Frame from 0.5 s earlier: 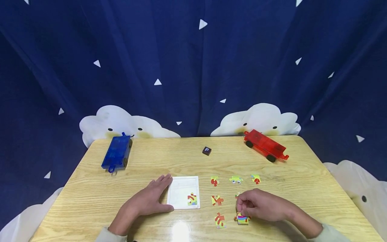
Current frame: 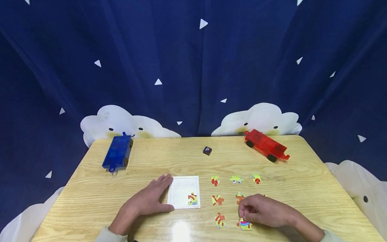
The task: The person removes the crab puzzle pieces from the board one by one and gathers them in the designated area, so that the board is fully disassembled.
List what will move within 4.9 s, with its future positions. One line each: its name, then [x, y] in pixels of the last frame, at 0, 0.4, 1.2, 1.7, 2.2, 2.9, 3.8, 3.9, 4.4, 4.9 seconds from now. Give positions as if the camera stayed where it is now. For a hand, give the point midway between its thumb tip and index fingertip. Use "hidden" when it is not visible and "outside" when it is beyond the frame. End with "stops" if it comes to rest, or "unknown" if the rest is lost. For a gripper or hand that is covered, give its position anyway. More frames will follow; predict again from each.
yellow corner puzzle piece with red crab legs: [193, 199] [193, 199] [193, 199] [193, 199] [193, 199] [193, 198] [195, 197] [198, 196] [234, 198] [260, 212]
right hand: [244, 218] [244, 215] [242, 209] [209, 196] [191, 196] [194, 199] [195, 190] [198, 189] [233, 191] [258, 204]

